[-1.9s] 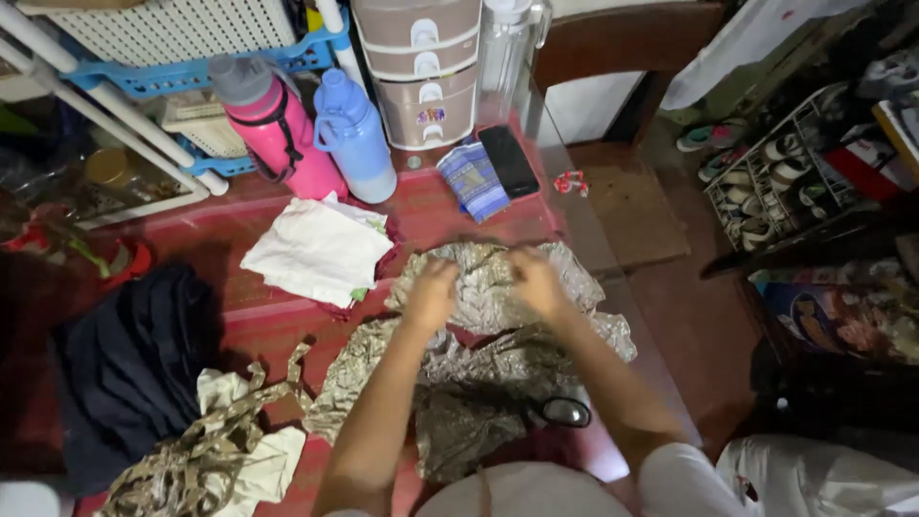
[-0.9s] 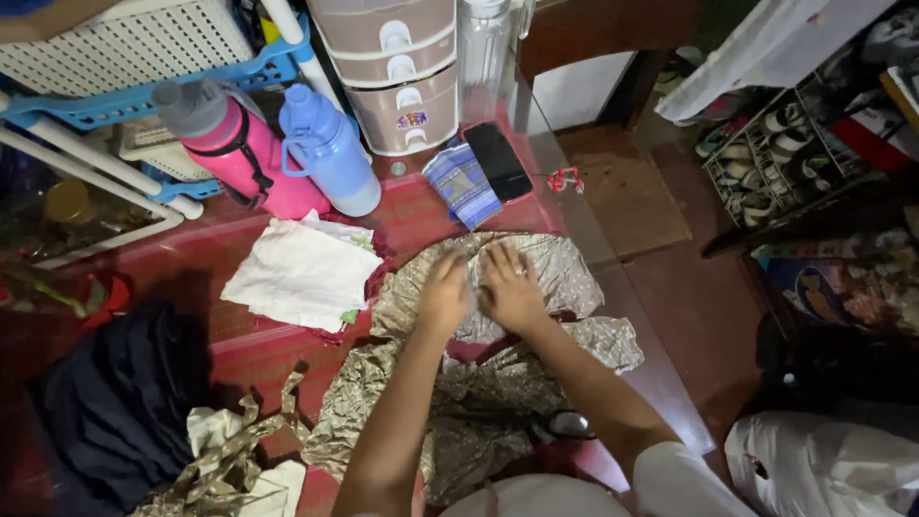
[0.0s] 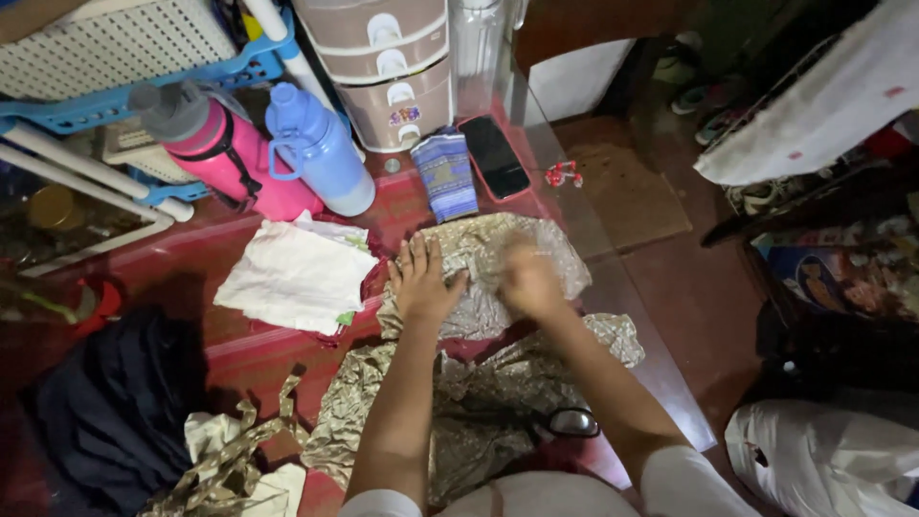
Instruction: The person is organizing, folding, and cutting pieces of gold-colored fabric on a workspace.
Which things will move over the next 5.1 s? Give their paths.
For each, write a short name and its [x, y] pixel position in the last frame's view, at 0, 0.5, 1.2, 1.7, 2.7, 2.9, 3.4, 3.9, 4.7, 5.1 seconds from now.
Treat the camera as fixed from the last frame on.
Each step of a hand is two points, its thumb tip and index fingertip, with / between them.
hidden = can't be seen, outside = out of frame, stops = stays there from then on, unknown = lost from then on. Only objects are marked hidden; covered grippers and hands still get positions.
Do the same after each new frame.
gold dotted fabric piece: [485, 273] [466, 285] [452, 308] [444, 322] [488, 279] [490, 285] [478, 324] [472, 370] stops
gold dotted fabric piece: [345, 409] [345, 409] [345, 409] [345, 409] [345, 409] [345, 409] [345, 409] [348, 509] outside [430, 468]
left hand: [468, 274]/[435, 238] [432, 312]/[406, 278] [399, 367]/[378, 336] [383, 389]/[346, 365] [470, 260]/[445, 228] [457, 269]/[429, 238] [432, 354]/[412, 317] [341, 487]/[303, 481] [312, 442]/[306, 438] [340, 388]/[331, 368]
right hand: [496, 279]/[502, 265] [441, 267]/[448, 234] [445, 275]/[453, 240] [444, 255]/[458, 225] [521, 261]/[524, 225] [542, 266]/[551, 230] [526, 285]/[530, 246] [531, 415]/[527, 370] [458, 454]/[454, 393] [481, 326]/[479, 318]

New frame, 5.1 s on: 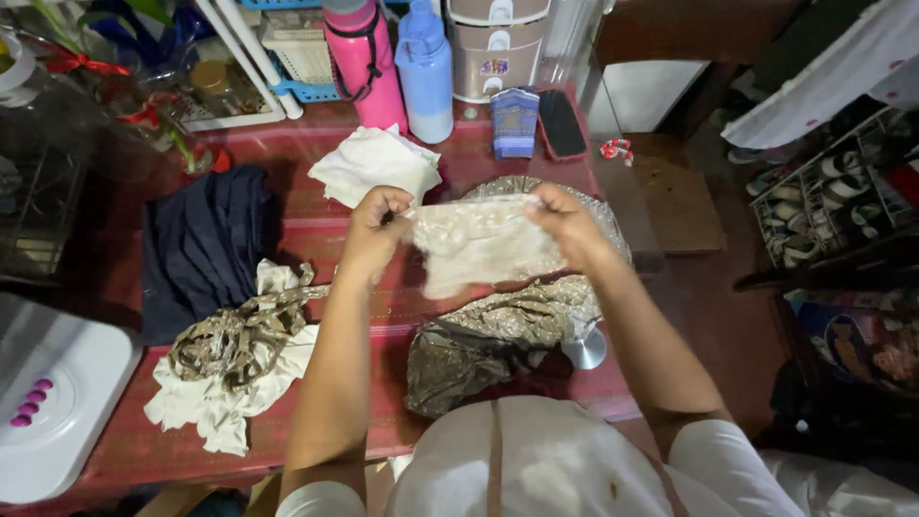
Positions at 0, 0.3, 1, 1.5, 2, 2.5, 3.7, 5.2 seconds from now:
gold dotted fabric piece: [481, 244] [611, 228] [626, 256] [629, 273] [609, 262] [527, 270] [546, 237] [501, 249]
left hand: [409, 218]/[408, 198] [404, 282]/[402, 278] [411, 260]/[418, 254] [295, 310]/[285, 300] [255, 305]/[241, 309] [479, 280]/[460, 263] [443, 249]/[441, 225] [424, 222]/[419, 219]
right hand: [529, 206]/[528, 201] [637, 187]/[632, 177] [676, 227]/[669, 224] [676, 250]/[664, 238] [627, 233]/[627, 216] [567, 237]/[554, 228] [695, 217]/[674, 213] [572, 228]/[593, 217]

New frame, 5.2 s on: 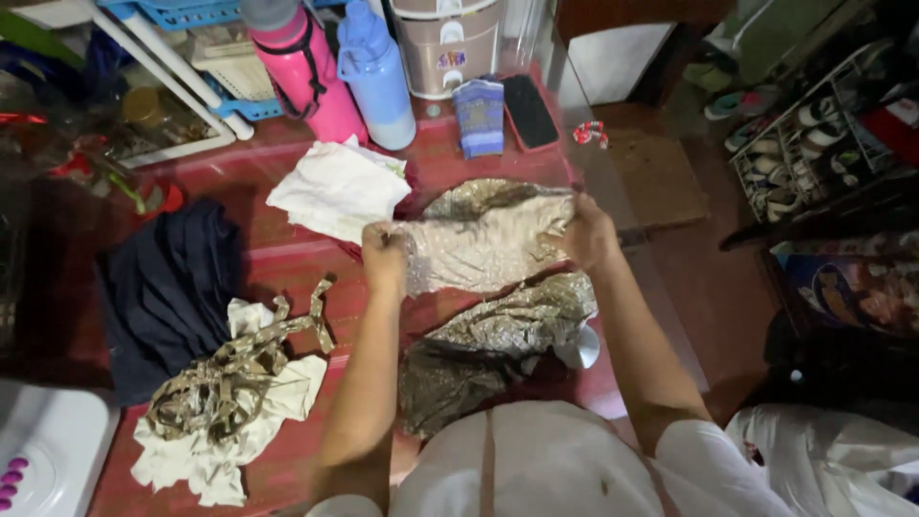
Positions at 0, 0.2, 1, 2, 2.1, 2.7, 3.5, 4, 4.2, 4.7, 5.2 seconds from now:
gold dotted fabric piece: [481, 247] [484, 193] [494, 247] [502, 235] [501, 235] [498, 234] [500, 241] [498, 235] stops
left hand: [397, 230]/[391, 227] [388, 209]/[385, 185] [394, 272]/[398, 248] [467, 257]/[443, 224] [464, 261]/[438, 229] [477, 244]/[464, 222] [500, 239]/[493, 220] [504, 256]/[497, 219] [502, 277]/[494, 232] [501, 211]/[502, 190] [518, 221]/[507, 181]
right hand: [552, 216]/[572, 200] [597, 148]/[580, 153] [574, 244]/[576, 225] [532, 240]/[535, 204] [541, 237]/[544, 199] [518, 193]/[519, 181] [501, 209]/[500, 204] [496, 181]/[497, 171] [499, 181]/[497, 169] [502, 185]/[502, 162] [553, 188]/[550, 175]

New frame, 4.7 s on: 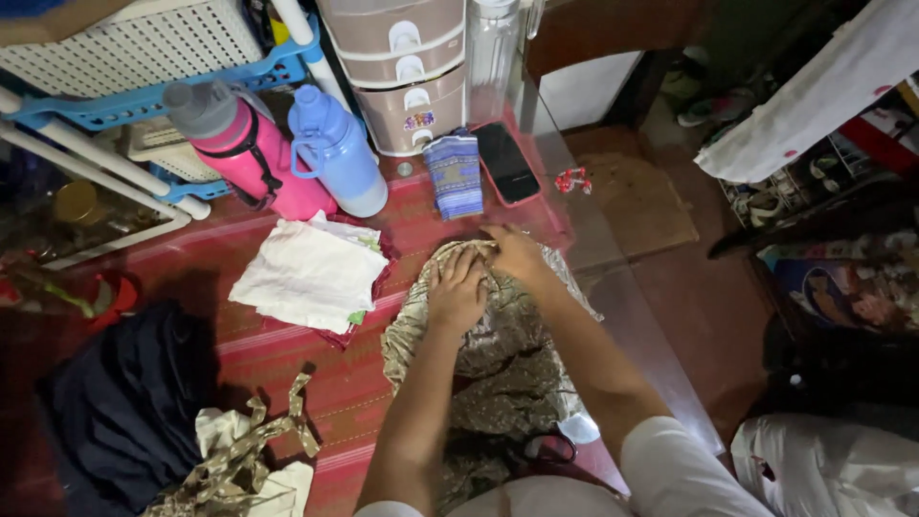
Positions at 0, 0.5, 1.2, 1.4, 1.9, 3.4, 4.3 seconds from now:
gold dotted fabric piece: [488, 304] [487, 304] [492, 294] [494, 291] [490, 292] [491, 292] [515, 288]
left hand: [483, 283]/[482, 259] [502, 296]/[486, 252] [490, 265]/[481, 231] [490, 257]/[480, 226] [464, 325]/[434, 282] [445, 313]/[427, 274] [517, 268]/[505, 227]
right hand: [482, 252]/[479, 225] [536, 247]/[532, 232] [496, 259]/[496, 227] [496, 251]/[497, 220] [495, 255]/[498, 221] [537, 283]/[548, 246] [535, 364]/[526, 347]

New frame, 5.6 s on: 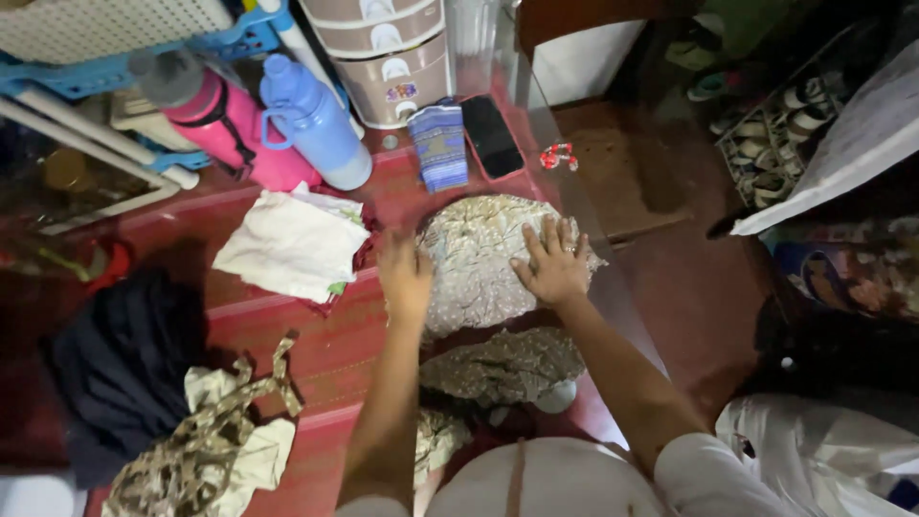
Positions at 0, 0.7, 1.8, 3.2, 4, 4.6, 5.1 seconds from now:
gold dotted fabric piece: [485, 266] [470, 278] [488, 270] [435, 270] [476, 237] [472, 249] [467, 249]
left hand: [427, 249]/[417, 228] [383, 343]/[360, 315] [423, 295]/[413, 276] [362, 208]/[368, 194] [416, 277]/[406, 258] [421, 281]/[414, 267] [471, 296]/[447, 255]
right hand: [510, 261]/[524, 226] [521, 267]/[529, 230] [513, 300]/[521, 265] [490, 240]/[481, 239] [525, 267]/[530, 248] [508, 269]/[506, 252] [470, 253]/[470, 219]

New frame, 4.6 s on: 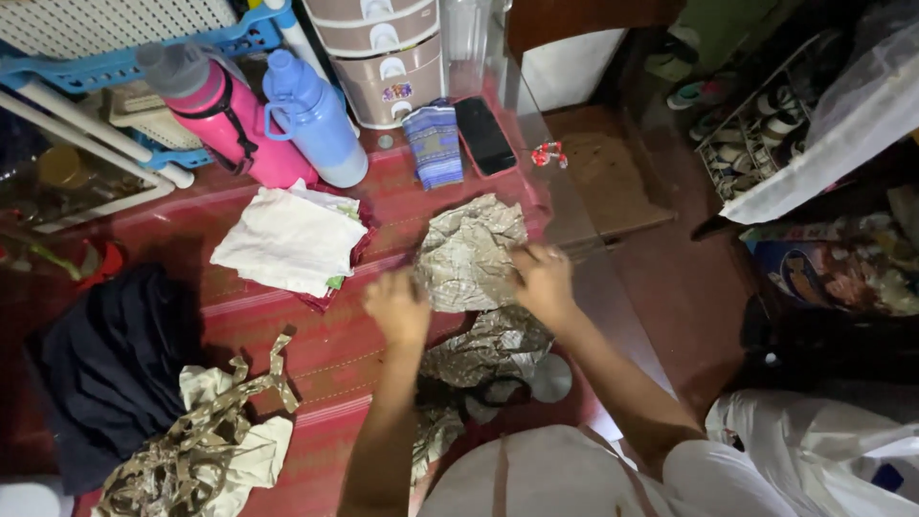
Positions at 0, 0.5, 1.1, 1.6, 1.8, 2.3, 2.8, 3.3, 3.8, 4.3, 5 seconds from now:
gold dotted fabric piece: [471, 254] [466, 254] [468, 272] [378, 249] [284, 227] [283, 237] stops
scissors: [467, 393] [467, 393] [467, 393] [467, 393] [467, 393] [467, 393] [448, 386] [447, 388] [484, 289] [491, 214] [501, 213]
left hand: [420, 286]/[413, 273] [471, 300]/[447, 260] [370, 263]/[319, 231] [302, 258]/[319, 251] [267, 236]/[219, 242] [271, 247]/[236, 250] [380, 395]/[368, 388] [418, 428]/[382, 408] [420, 431]/[388, 403] [404, 419]/[374, 394] [357, 417]/[347, 396]
right hand: [507, 273]/[505, 256] [469, 258]/[468, 225] [479, 258]/[483, 231] [356, 225]/[356, 201] [284, 202]/[290, 186] [328, 264]/[309, 243] [489, 420]/[487, 402] [489, 416]/[462, 394] [526, 306]/[514, 292] [518, 234]/[518, 219] [572, 263]/[572, 251]

